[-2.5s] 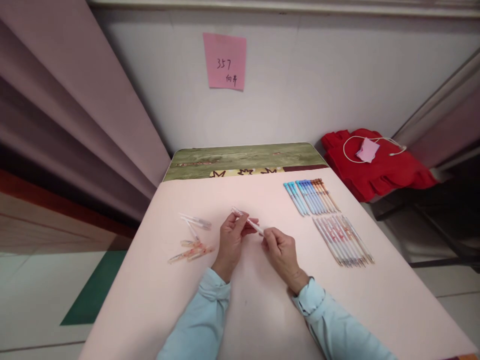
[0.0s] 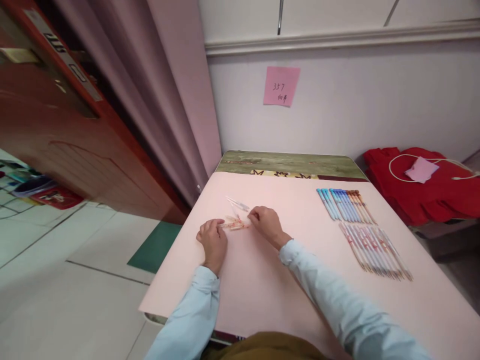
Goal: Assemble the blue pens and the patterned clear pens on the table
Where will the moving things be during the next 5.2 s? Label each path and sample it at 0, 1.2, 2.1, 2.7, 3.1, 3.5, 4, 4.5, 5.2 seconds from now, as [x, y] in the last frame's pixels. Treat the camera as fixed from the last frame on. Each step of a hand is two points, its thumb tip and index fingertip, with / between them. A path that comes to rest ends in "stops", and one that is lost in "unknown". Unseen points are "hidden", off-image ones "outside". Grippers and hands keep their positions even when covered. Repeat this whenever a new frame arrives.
patterned clear pen barrel: [223, 225] [272, 204] [270, 204] [280, 203] stops
white pen refill with grip: [241, 210] [312, 212] [292, 215] [301, 214] [299, 213] stops
left hand: [219, 229]/[225, 224] [273, 203]/[270, 203] [269, 197]/[270, 204] [284, 205]/[281, 205] stops
right hand: [252, 215]/[251, 217] [314, 221]/[312, 221] [300, 225]/[298, 227] [303, 222]/[305, 220] [303, 221]/[303, 222] [304, 221]/[303, 224] [305, 221]/[301, 224] [308, 220]/[302, 227] [304, 222]/[301, 228]

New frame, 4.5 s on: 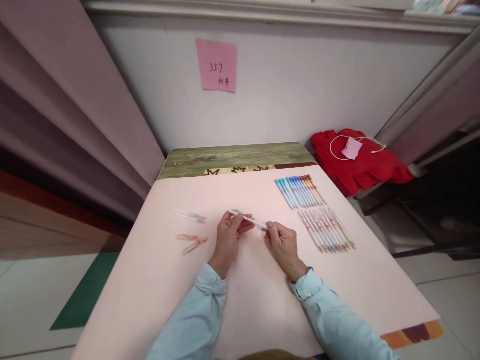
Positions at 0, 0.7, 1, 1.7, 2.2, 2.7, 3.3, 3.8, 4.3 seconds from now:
patterned clear pen barrel: [239, 215] [240, 215] [239, 214] [240, 215] [238, 216] [266, 215] [301, 224] stops
white pen refill with grip: [259, 225] [257, 224] [257, 223] [257, 225] [255, 227] [281, 231] [311, 240] stops
left hand: [242, 214]/[242, 215] [243, 214]/[242, 215] [242, 215]/[241, 215] [243, 215]/[241, 216] [244, 215]/[241, 217] [250, 221]/[245, 218] [203, 259]/[201, 255] [189, 259]/[192, 254] [189, 260]/[191, 258]
right hand: [268, 225]/[264, 232] [265, 227]/[263, 233] [263, 229]/[263, 231] [259, 231]/[263, 227] [259, 231]/[259, 229] [289, 237]/[288, 238] [316, 243]/[318, 242] [308, 243]/[312, 240] [200, 221]/[203, 218]

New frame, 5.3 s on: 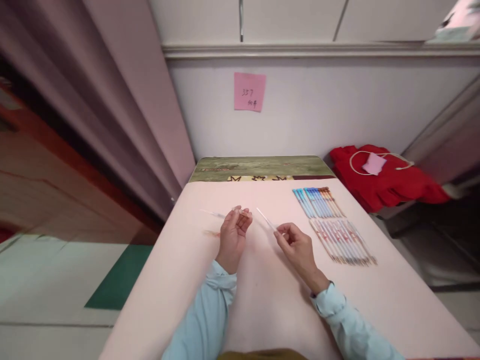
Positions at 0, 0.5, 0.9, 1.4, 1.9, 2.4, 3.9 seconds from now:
patterned clear pen barrel: [241, 212] [249, 212] [256, 215] [263, 220] stops
white pen refill with grip: [270, 224] [272, 233] [275, 230] [282, 231] [279, 233] [280, 232] [278, 236]
left hand: [238, 211]/[239, 209] [246, 212]/[246, 209] [256, 214]/[255, 211] [263, 218]/[262, 220] stops
right hand: [277, 234]/[278, 233] [282, 242]/[280, 238] [284, 239]/[282, 232] [289, 237]/[289, 235] [288, 236]/[285, 237] [286, 237]/[286, 234] [287, 236]/[282, 250]

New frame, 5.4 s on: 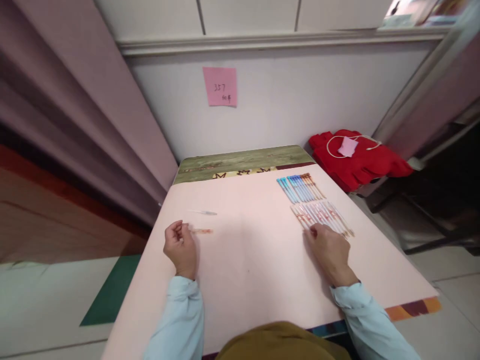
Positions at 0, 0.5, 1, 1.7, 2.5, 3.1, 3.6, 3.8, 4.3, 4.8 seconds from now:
patterned clear pen barrel: [202, 231] [202, 234] [200, 231] [234, 204] [228, 202] [236, 204] [247, 207] stops
white pen refill with grip: [205, 212] [205, 212] [207, 206] [257, 213] [261, 217] [261, 218] [265, 216] stops
left hand: [186, 226]/[181, 222] [196, 237]/[203, 229] [199, 233]/[201, 231] [234, 203]/[235, 203] [229, 200]/[229, 200] [233, 200]/[238, 202] [254, 208]/[253, 206] [252, 206]/[253, 207] [254, 207]/[256, 208] [257, 207]/[258, 209]
right hand: [309, 230]/[312, 234] [235, 220]/[236, 223] [216, 210]/[216, 210] [265, 226]/[265, 228] [265, 221]/[266, 221] [267, 222]/[266, 223] [270, 218]/[270, 215] [269, 220]/[271, 215] [270, 218]/[273, 217] [275, 214]/[272, 226]

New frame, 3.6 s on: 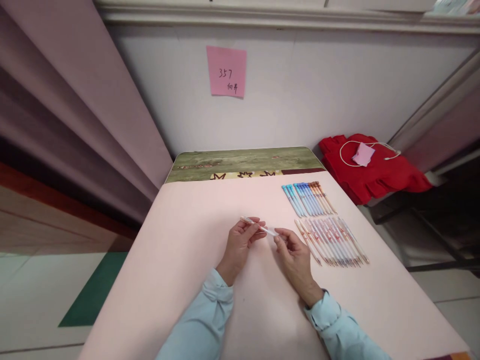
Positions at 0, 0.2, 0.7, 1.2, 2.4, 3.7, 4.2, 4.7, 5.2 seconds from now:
white pen refill with grip: [271, 233] [271, 234] [273, 233] [273, 234] [268, 235] [269, 237] [267, 238] [267, 239] [263, 241]
right hand: [277, 238]/[276, 232] [275, 240]/[278, 233] [278, 238]/[280, 236] [283, 235]/[278, 247] [273, 240]/[277, 237] [268, 244]/[273, 240] [270, 243]/[272, 248] [272, 243]/[271, 249] [265, 251]/[264, 251]

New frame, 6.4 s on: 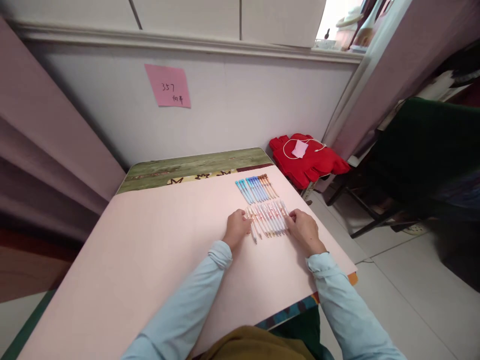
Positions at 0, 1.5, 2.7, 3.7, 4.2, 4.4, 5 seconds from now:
bunch of patterned clear pens: [269, 219] [269, 219] [269, 219] [269, 219] [265, 220] [264, 221] [257, 226]
left hand: [253, 221]/[248, 214] [207, 240]/[210, 240] [191, 228]/[169, 190] [240, 232]/[237, 232] [262, 217]/[256, 220] [264, 218]/[258, 219] [260, 223]/[260, 223]
right hand: [287, 216]/[290, 219] [211, 237]/[217, 244] [221, 216]/[213, 181] [290, 210]/[293, 214] [268, 215]/[278, 220] [265, 215]/[274, 219] [254, 217]/[259, 229]

